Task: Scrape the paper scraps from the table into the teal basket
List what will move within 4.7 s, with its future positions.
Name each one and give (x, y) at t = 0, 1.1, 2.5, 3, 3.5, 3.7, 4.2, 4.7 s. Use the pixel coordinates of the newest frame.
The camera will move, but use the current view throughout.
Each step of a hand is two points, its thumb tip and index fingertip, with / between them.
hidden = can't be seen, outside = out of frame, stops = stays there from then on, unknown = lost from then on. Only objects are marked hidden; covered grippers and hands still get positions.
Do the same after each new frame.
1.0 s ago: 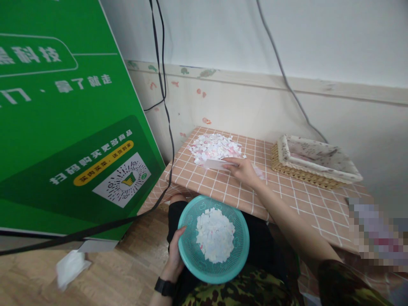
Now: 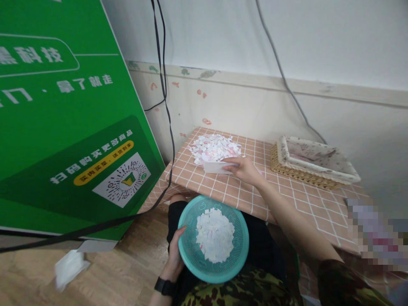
white scraper card: (218, 167) (214, 179) (267, 167) (230, 166) (215, 161) (219, 160) (224, 163) (238, 172)
right hand: (227, 167)/(222, 162) (220, 184)/(212, 175) (272, 170)/(270, 163) (237, 167)/(233, 164) (224, 163)/(219, 161) (225, 163)/(221, 162) (230, 162)/(227, 161) (245, 172)/(242, 169)

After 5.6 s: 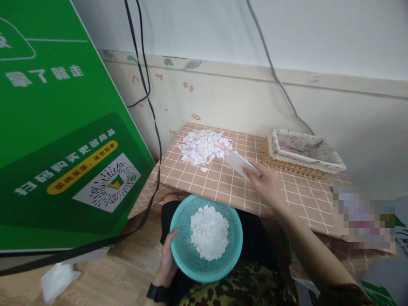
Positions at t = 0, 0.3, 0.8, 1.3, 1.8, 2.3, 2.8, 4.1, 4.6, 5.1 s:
white scraper card: (242, 166) (220, 158) (225, 156) (221, 158) (223, 153) (225, 154) (222, 153) (220, 160) (218, 167) (218, 169)
small clump of white paper scraps: hidden hidden hidden hidden hidden hidden hidden (206, 168) (205, 172) (208, 177)
right hand: (249, 169)/(246, 161) (228, 161)/(224, 156) (231, 156)/(229, 152) (229, 157)/(226, 154) (230, 154)/(227, 150) (231, 154)/(228, 150) (229, 154)/(225, 150) (226, 160)/(223, 159) (225, 167)/(220, 165) (224, 167)/(223, 164)

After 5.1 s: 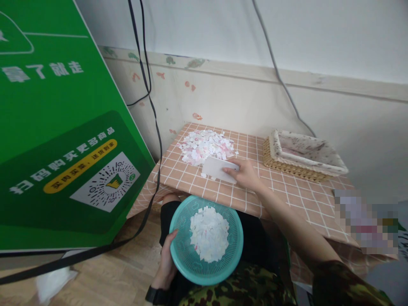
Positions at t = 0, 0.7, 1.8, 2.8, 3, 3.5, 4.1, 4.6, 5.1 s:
white scraper card: (219, 170) (226, 162) (219, 163) (224, 155) (223, 156) (218, 162) (218, 156) (220, 159) (213, 162)
right hand: (226, 168)/(224, 165) (231, 161)/(230, 158) (222, 159)/(222, 156) (229, 153)/(228, 151) (227, 155)/(226, 153) (224, 158)/(224, 158) (224, 157)/(223, 155) (225, 160)/(224, 158) (219, 163)/(215, 162)

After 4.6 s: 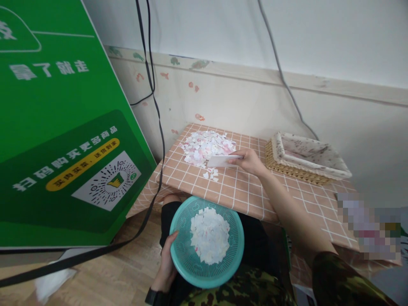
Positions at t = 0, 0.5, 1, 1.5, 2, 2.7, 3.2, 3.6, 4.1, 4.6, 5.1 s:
white scraper card: (223, 161) (216, 163) (218, 160) (220, 155) (220, 155) (218, 157) (216, 159) (213, 161) (209, 163) (206, 162) (203, 165)
right hand: (228, 162)/(226, 159) (222, 164)/(218, 163) (224, 160)/(222, 159) (224, 156)/(224, 154) (226, 156)/(224, 154) (224, 158)/(222, 156) (222, 160)/(219, 159) (219, 162)/(216, 161) (216, 163)/(211, 163) (219, 159)/(213, 161) (215, 163)/(213, 165)

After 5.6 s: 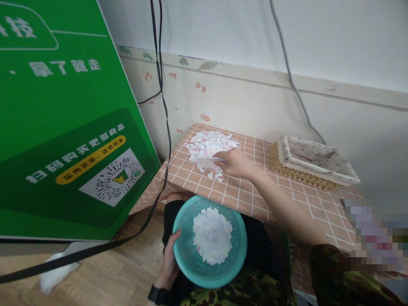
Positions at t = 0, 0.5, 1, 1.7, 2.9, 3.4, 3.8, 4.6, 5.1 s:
white scraper card: (208, 162) (207, 163) (207, 163) (227, 159) (236, 184) (242, 187) (238, 188) (230, 194) (238, 193)
right hand: (220, 162)/(215, 161) (217, 163)/(212, 161) (217, 162)/(213, 161) (235, 158)/(231, 156) (248, 188)/(241, 184) (252, 190)/(247, 183) (249, 195)/(243, 187) (247, 207)/(238, 199) (256, 204)/(247, 196)

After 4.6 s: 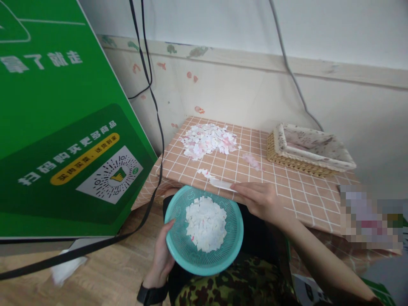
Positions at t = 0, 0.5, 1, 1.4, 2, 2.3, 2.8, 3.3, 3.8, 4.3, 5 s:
teal plastic basket: (204, 230) (206, 231) (208, 232) (208, 235) (211, 232) (211, 234) (212, 234) (208, 234) (205, 236) stops
white scraper card: (224, 185) (231, 185) (228, 176) (231, 171) (222, 176) (223, 172) (229, 165) (219, 166) (242, 159) (239, 161) (244, 163)
small clump of white paper scraps: (208, 175) (208, 175) (209, 172) (209, 171) (208, 167) (210, 168) (210, 169) (212, 169) stops
right hand: (241, 198)/(231, 190) (250, 194)/(240, 187) (247, 186)/(237, 179) (249, 180)/(240, 172) (239, 189)/(230, 177) (239, 184)/(230, 174) (237, 167)/(233, 160) (226, 166)/(223, 159) (248, 159)/(248, 153) (244, 160)/(244, 154) (249, 162)/(249, 155)

